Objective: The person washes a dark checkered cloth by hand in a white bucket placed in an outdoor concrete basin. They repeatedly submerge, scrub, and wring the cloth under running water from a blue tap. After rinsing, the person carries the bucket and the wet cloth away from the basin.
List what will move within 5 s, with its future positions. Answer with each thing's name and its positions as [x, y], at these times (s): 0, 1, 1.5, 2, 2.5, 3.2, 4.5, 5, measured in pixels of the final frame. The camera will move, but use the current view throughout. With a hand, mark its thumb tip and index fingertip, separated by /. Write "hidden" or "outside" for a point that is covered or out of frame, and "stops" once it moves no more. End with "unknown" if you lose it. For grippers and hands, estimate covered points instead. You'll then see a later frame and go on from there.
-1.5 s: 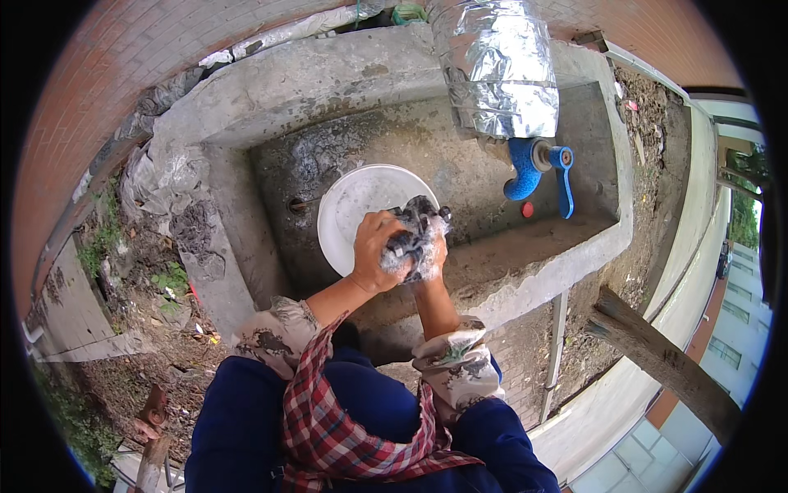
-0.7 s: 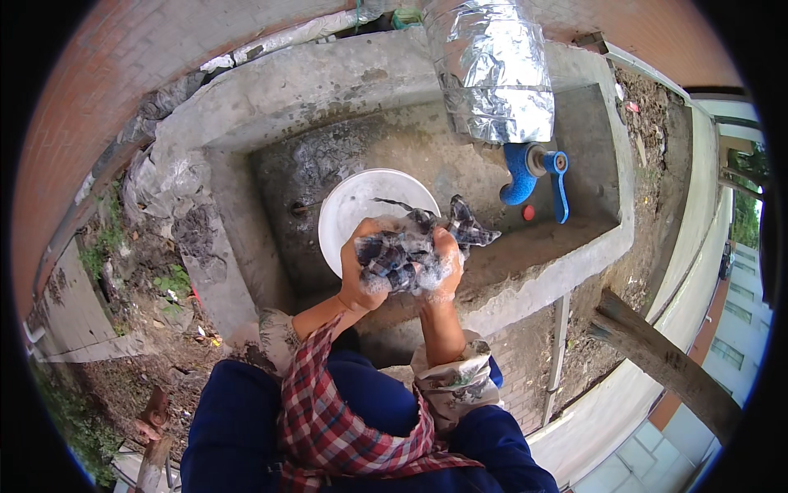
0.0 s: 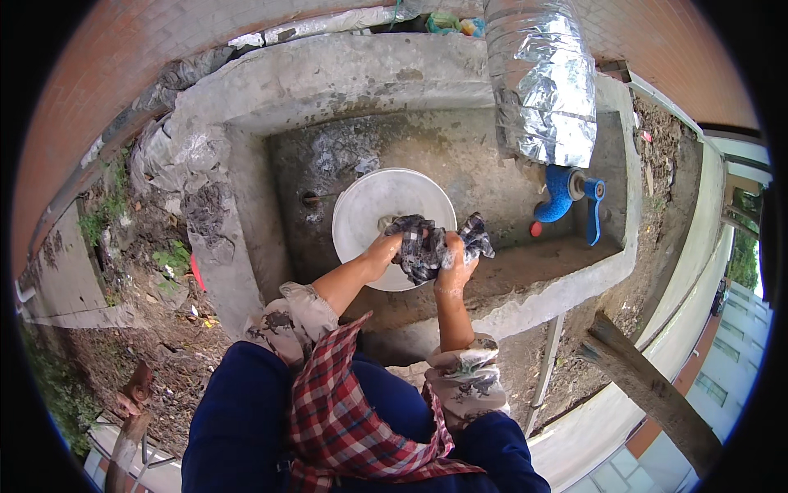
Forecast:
dark checkered cloth: [427, 245] [410, 244] [402, 256] [438, 253] [399, 270] [395, 270] [403, 261] [401, 248]
white plastic bucket: [393, 228] [445, 263] [447, 274] [432, 273] [435, 279] [429, 276] [426, 272] [426, 250]
left hand: [419, 234]/[424, 236] [392, 274]/[384, 250] [394, 293]/[383, 264] [377, 289]/[372, 262] [382, 300]/[376, 267] [381, 293]/[374, 262] [390, 298]/[378, 268] [378, 254]/[379, 233]
right hand: [449, 234]/[453, 236] [394, 285]/[387, 255] [402, 263]/[413, 255] [417, 269]/[433, 271] [377, 281]/[389, 259] [393, 268]/[393, 255] [382, 279]/[381, 240] [411, 267]/[426, 240]

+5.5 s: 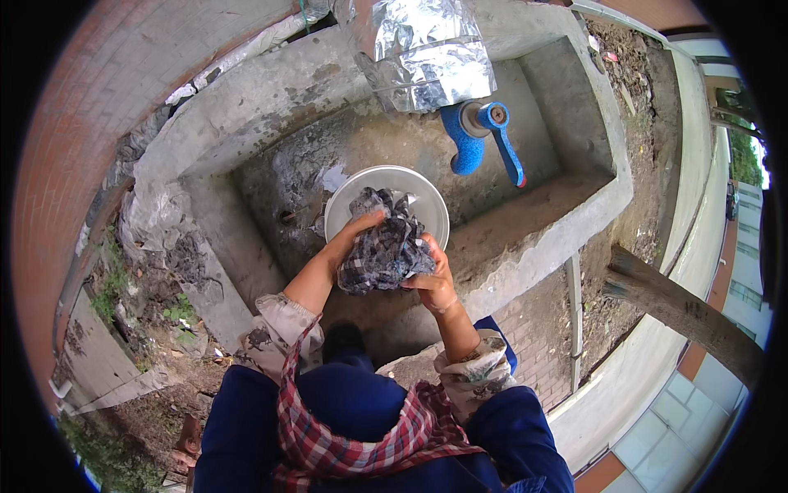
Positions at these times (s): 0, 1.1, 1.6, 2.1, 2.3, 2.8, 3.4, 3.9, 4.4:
dark checkered cloth: [385, 246] [418, 235] [408, 240] [409, 243] [404, 238] [409, 224] [406, 251] [349, 220] [318, 231]
left hand: [381, 212]/[396, 219] [424, 230]/[409, 222] [403, 229]/[397, 208] [402, 232]/[385, 223] [403, 221]/[396, 221] [404, 228]/[394, 213] [375, 218]/[399, 213] [314, 191]/[325, 197] [277, 213]/[292, 211]
right hand: [406, 282]/[410, 247] [436, 234]/[419, 218] [449, 233]/[421, 221] [431, 231]/[410, 226] [424, 238]/[409, 229] [448, 229]/[413, 220] [410, 257]/[424, 243] [434, 194]/[444, 187] [404, 224]/[410, 213]

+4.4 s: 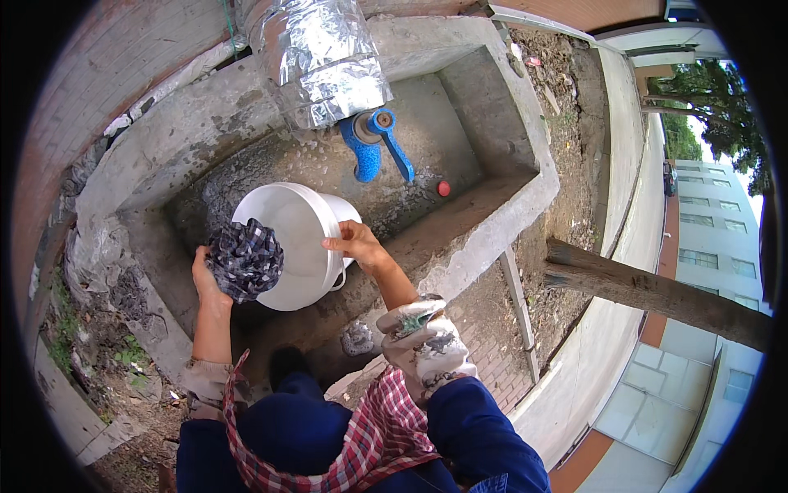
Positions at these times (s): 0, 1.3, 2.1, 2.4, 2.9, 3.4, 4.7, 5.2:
dark checkered cloth: [246, 260] [318, 222] [320, 224] [321, 225] hidden hidden [312, 234] [319, 261]
white plastic bucket: [295, 245] [295, 229] [311, 244] [316, 230] stops
blue tap lever handle: [394, 145] [394, 145] [405, 104] [398, 108] stops
left hand: [206, 245]/[220, 242] [292, 220]/[286, 217] [398, 123]/[386, 117] [286, 170]/[295, 159] [298, 187]/[316, 179] [304, 185]/[321, 182] [262, 247]/[249, 235] [297, 223]/[309, 228]
right hand: [326, 243]/[331, 232] [353, 228]/[357, 219] [358, 197]/[347, 200] [350, 185]/[336, 178] [347, 191]/[332, 179] [344, 195]/[331, 183] [315, 264]/[315, 262] [353, 268]/[338, 258]

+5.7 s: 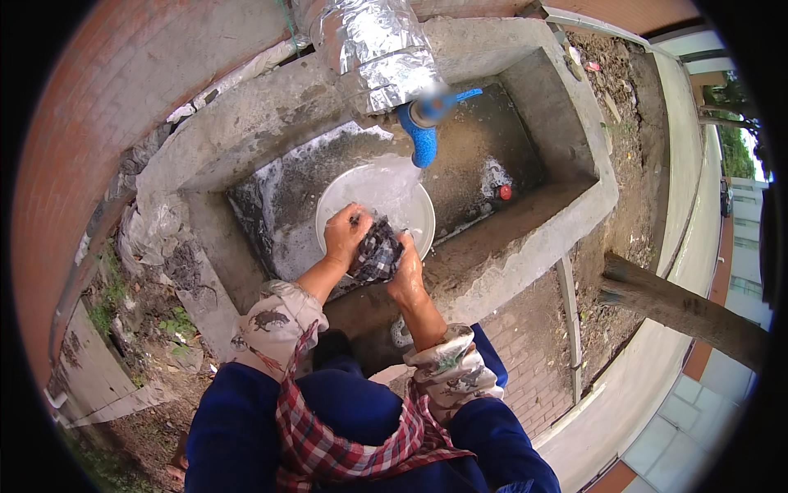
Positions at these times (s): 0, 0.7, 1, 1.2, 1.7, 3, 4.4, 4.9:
dark checkered cloth: [376, 250] [386, 232] [396, 231] [395, 238] [375, 231] [412, 299] [375, 225] [373, 222]
left hand: [375, 217]/[367, 217] [363, 212]/[351, 213] [362, 255]/[356, 241] [383, 259]/[377, 214] [327, 222]/[328, 213] [405, 356]/[414, 334] [351, 190]/[365, 190] [348, 204]/[355, 209]
right hand: [404, 230]/[389, 228] [434, 225]/[426, 226] [465, 216]/[450, 222] [429, 231]/[413, 238] [431, 259]/[436, 239] [403, 251]/[399, 238] [429, 181]/[429, 176] [433, 123]/[461, 92]

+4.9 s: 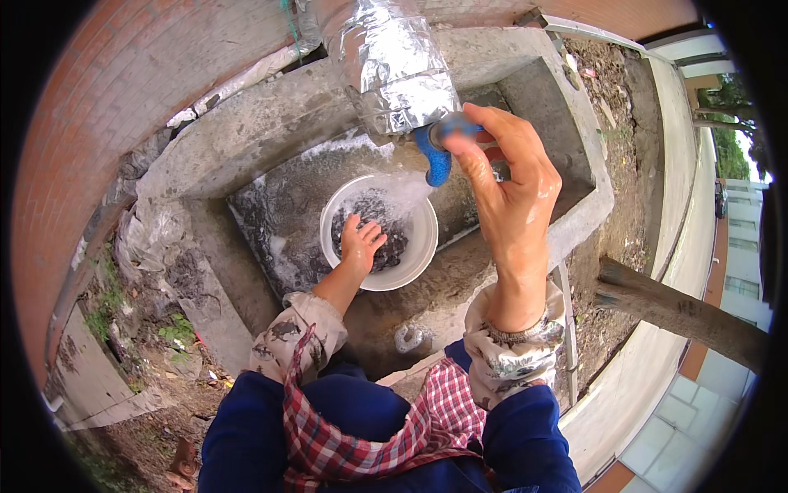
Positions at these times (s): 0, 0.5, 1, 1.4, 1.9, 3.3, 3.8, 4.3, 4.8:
dark checkered cloth: [373, 232] [373, 232] [371, 238] [368, 266] [364, 251] [373, 239] [399, 249] [397, 248] [371, 236]
blue tap lever handle: [469, 127] [475, 137] [517, 205] stops
left hand: [349, 214]/[356, 219] [342, 213]/[346, 217] [320, 257]/[322, 255] [309, 248]/[314, 248] [315, 238]/[321, 240] [351, 225]/[336, 235] [396, 248]/[395, 242] [415, 258]/[403, 242] [361, 258]/[357, 250]
right hand: [450, 146]/[476, 116] [473, 157]/[500, 129] [361, 272]/[354, 246] [357, 264]/[356, 241] [349, 263]/[351, 246] [389, 256]/[379, 238] [434, 235]/[406, 235] [422, 249]/[403, 237] [362, 265]/[368, 234]

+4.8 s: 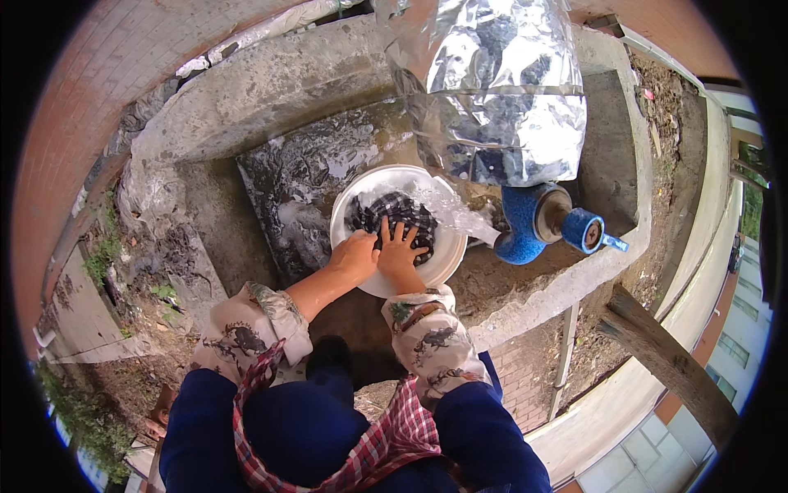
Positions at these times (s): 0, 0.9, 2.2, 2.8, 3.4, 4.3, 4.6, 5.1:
dark checkered cloth: [392, 226] [412, 253] [398, 224] [402, 273] [445, 294] [310, 231] [286, 226] [274, 229]
white plastic bucket: [399, 230] [399, 230] [399, 230] [399, 230] [399, 230] [401, 229] [380, 222] [473, 217]
left hand: [377, 253]/[373, 242] [391, 222]/[397, 219] [364, 253]/[360, 242] [401, 243]/[402, 237] [456, 306]/[448, 295] [274, 196]/[301, 190] [237, 201]/[263, 190] [232, 209]/[255, 200]
right hand: [376, 253]/[389, 220] [463, 269]/[443, 247] [375, 239]/[380, 219] [440, 282]/[412, 254] [480, 274]/[456, 245] [464, 233]/[452, 233] [446, 231]/[442, 229] [463, 216]/[495, 207]

